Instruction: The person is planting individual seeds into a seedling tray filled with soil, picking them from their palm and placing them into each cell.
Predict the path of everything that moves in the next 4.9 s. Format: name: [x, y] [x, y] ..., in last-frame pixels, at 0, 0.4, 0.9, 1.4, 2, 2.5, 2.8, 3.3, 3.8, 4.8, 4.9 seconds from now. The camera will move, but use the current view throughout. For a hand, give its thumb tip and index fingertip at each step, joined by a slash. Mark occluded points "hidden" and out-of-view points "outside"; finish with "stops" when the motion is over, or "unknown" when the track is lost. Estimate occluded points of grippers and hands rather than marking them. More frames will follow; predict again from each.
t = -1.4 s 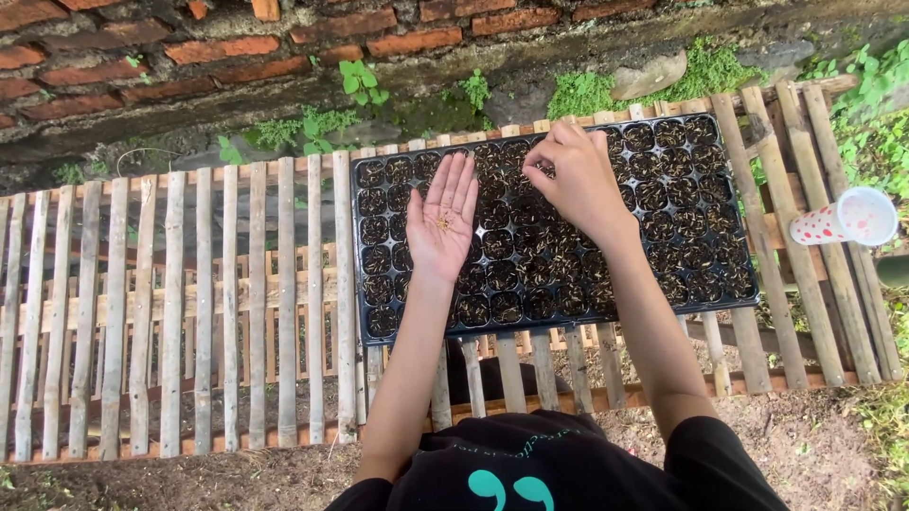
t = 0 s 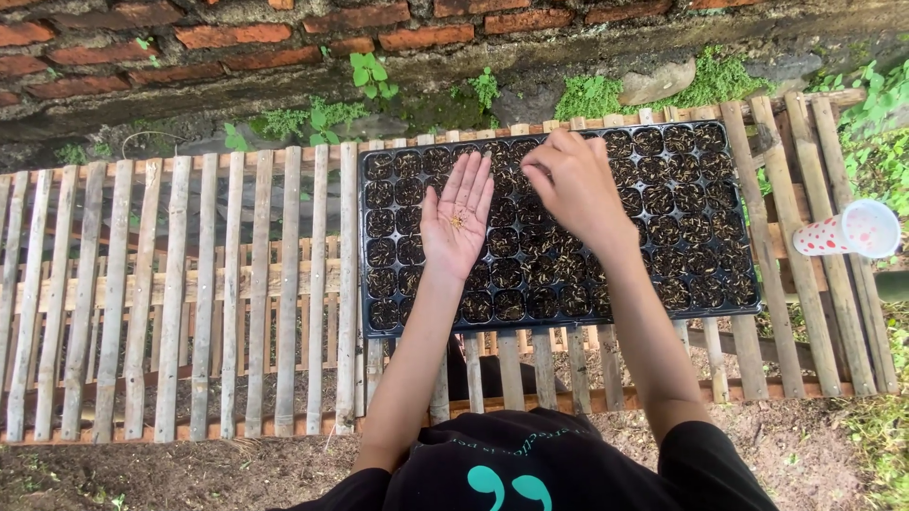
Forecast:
small pile of tan seeds: [457, 221] [469, 217] [479, 225] [474, 224] [475, 225] [468, 224] [469, 225] [470, 226] [468, 229] [473, 225] [475, 225]
left hand: [430, 184]/[466, 156] [444, 179]/[489, 149] [450, 190]/[488, 164] [445, 189]/[481, 161] [447, 191]/[481, 164] [439, 191]/[472, 163] [440, 192]/[474, 165] [443, 190]/[477, 164] [443, 192]/[477, 166] [449, 191]/[483, 164] [449, 190]/[484, 164]
right hand: [527, 174]/[527, 171] [473, 229]/[473, 216] [485, 215]/[489, 211] [546, 185]/[550, 185] [539, 203]/[542, 206] [534, 218]/[536, 211] [528, 214]/[531, 211] [544, 186]/[545, 175] [524, 186]/[526, 181] [519, 175]/[522, 177] [503, 194]/[505, 196]

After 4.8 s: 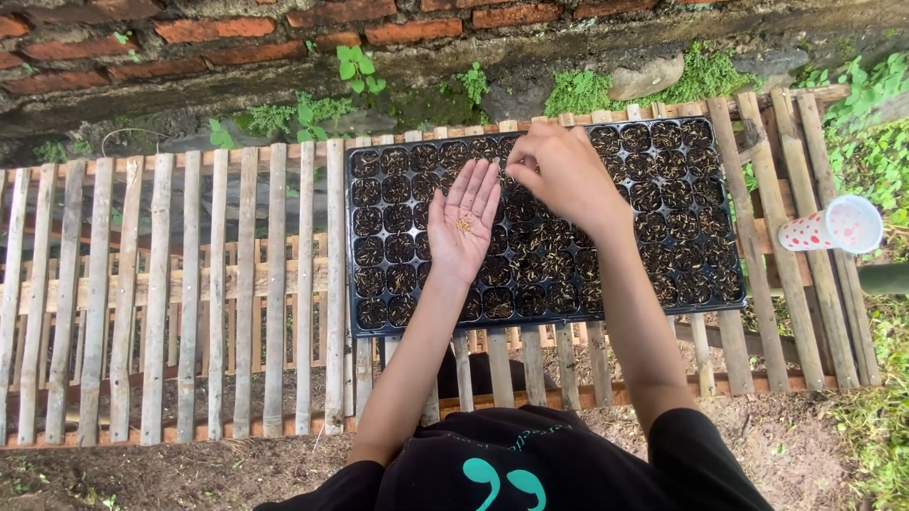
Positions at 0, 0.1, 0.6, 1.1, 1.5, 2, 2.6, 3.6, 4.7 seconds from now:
small pile of tan seeds: [463, 223] [465, 223] [468, 229] [471, 231] [458, 228] [466, 230] [463, 232] [482, 238] [478, 240]
left hand: [439, 189]/[473, 162] [438, 188]/[473, 161] [444, 190]/[485, 164] [449, 193]/[491, 168] [433, 192]/[470, 165] [442, 194]/[477, 169] [440, 194]/[474, 171] [463, 194]/[507, 172] [455, 200]/[497, 178]
right hand: [509, 173]/[512, 175] [492, 192]/[494, 194] [476, 241]/[479, 232] [482, 237]/[486, 230] [519, 211]/[526, 209] [534, 234]/[535, 234] [526, 244]/[529, 238] [490, 253]/[484, 236] [489, 241]/[492, 234]

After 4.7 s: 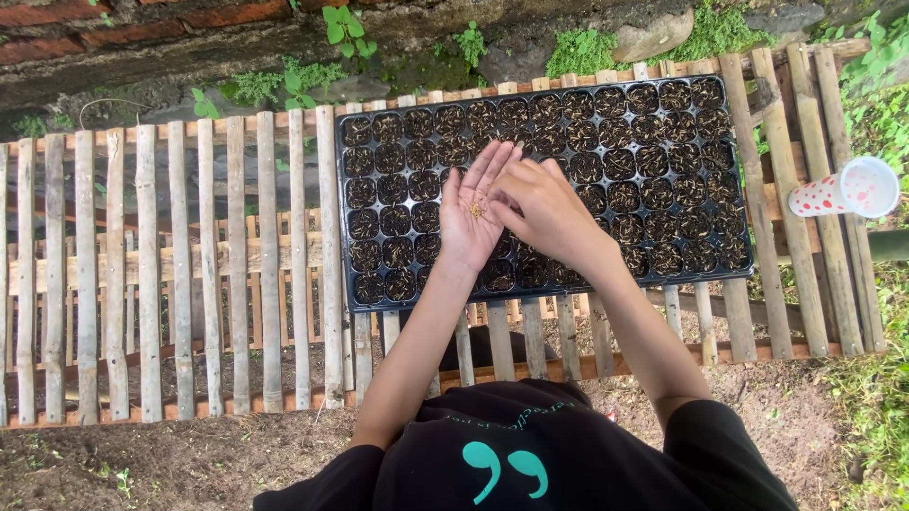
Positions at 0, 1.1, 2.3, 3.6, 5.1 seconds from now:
left hand: [453, 169]/[496, 144] [451, 169]/[491, 145] [469, 171]/[520, 149] [458, 172]/[502, 149] [437, 169]/[477, 145]
right hand: [489, 210]/[492, 204] [534, 249]/[534, 236] [497, 233]/[499, 223] [545, 285]/[544, 261] [542, 211]/[543, 213]

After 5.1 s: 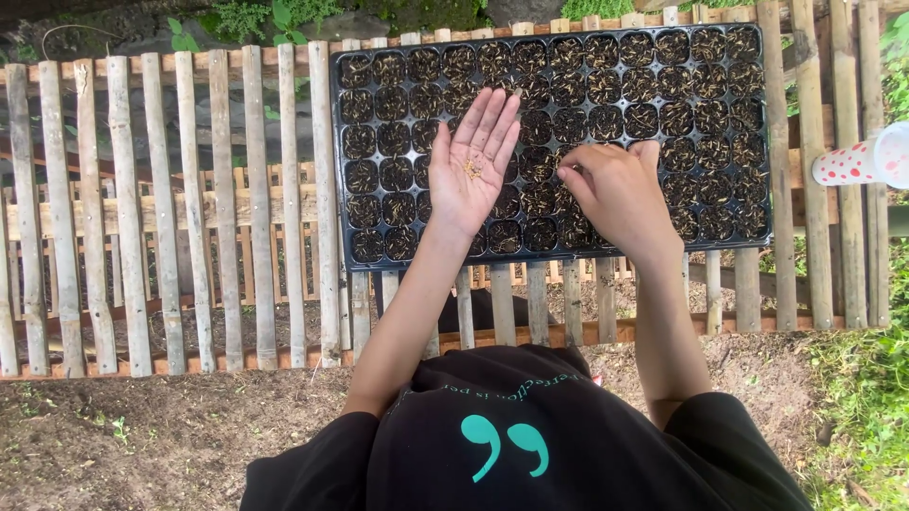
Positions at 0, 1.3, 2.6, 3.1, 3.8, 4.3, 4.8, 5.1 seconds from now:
small pile of tan seeds: [472, 169] [478, 169] [476, 170] [477, 167] [477, 151] stops
left hand: [443, 118]/[489, 92] [451, 117]/[497, 90] [453, 117]/[507, 91] [455, 114]/[509, 87] [456, 105]/[497, 73] stops
right hand: [556, 170]/[557, 172] [552, 176]/[551, 172] [482, 177]/[483, 167] [486, 171]/[490, 164] [589, 60]/[577, 69] [590, 57]/[580, 62] [583, 94]/[577, 97] [600, 97]/[591, 101]

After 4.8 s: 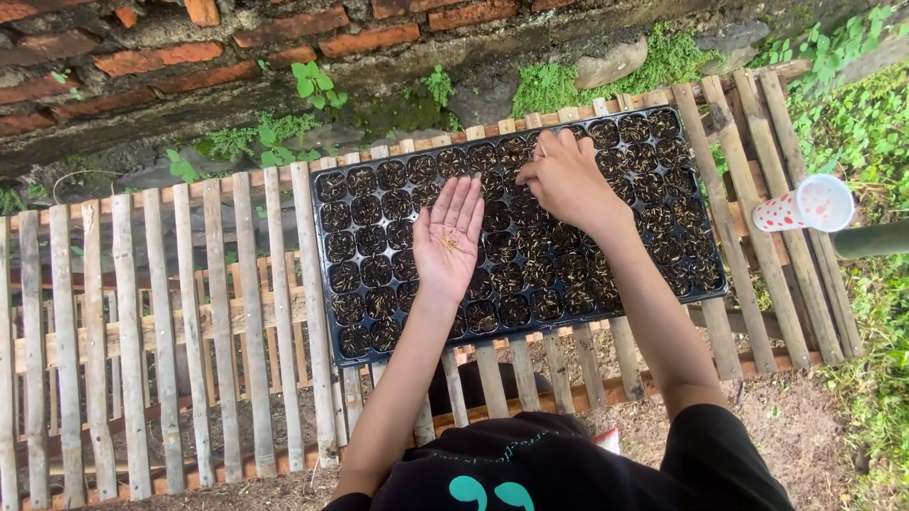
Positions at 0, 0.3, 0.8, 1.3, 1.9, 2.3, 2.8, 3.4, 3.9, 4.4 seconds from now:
small pile of tan seeds: [449, 243] [446, 240] [448, 243] [449, 246] [446, 248] [447, 246] [447, 248] [453, 250] [471, 250] [474, 249]
left hand: [425, 206]/[454, 179] [424, 207]/[452, 178] [426, 208]/[456, 181] [426, 210]/[456, 183] [425, 211]/[455, 185] [425, 212]/[454, 186] [424, 211]/[454, 185] [428, 212]/[463, 185] [447, 211]/[496, 186] [451, 213]/[496, 190]
right hand: [532, 185]/[528, 187] [545, 189]/[539, 191] [537, 218]/[534, 219] [544, 217]/[542, 217] [542, 252]/[538, 254] [551, 273]/[547, 276] [552, 285]/[550, 290] [537, 280]/[535, 279] [477, 268]/[476, 256] [483, 262]/[482, 253]

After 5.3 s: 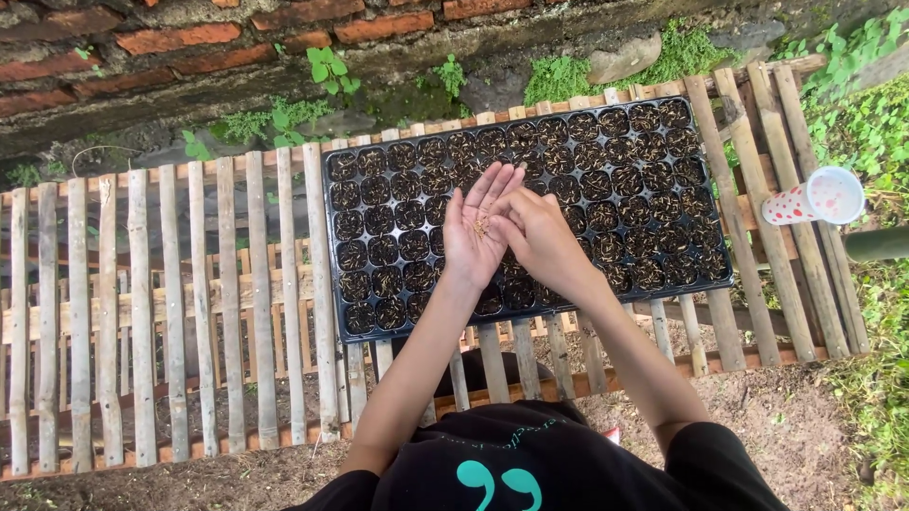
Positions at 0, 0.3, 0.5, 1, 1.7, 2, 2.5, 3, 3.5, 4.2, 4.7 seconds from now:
left hand: [457, 189]/[499, 165] [453, 189]/[495, 166] [453, 188]/[494, 165] [449, 189]/[486, 165] [441, 187]/[477, 165] [441, 187]/[476, 166] [441, 189]/[476, 167] [442, 188]/[478, 165] [451, 171]/[491, 145] [456, 167]/[502, 141] [458, 170]/[504, 145]
right hand: [488, 221]/[488, 214] [483, 232]/[483, 225] [482, 232]/[482, 227] [538, 158]/[536, 157] [525, 130]/[524, 126] [522, 143]/[525, 127] [536, 139]/[540, 137] [521, 135]/[522, 134] [505, 182]/[504, 179] [493, 223]/[494, 209] [491, 224]/[493, 216]

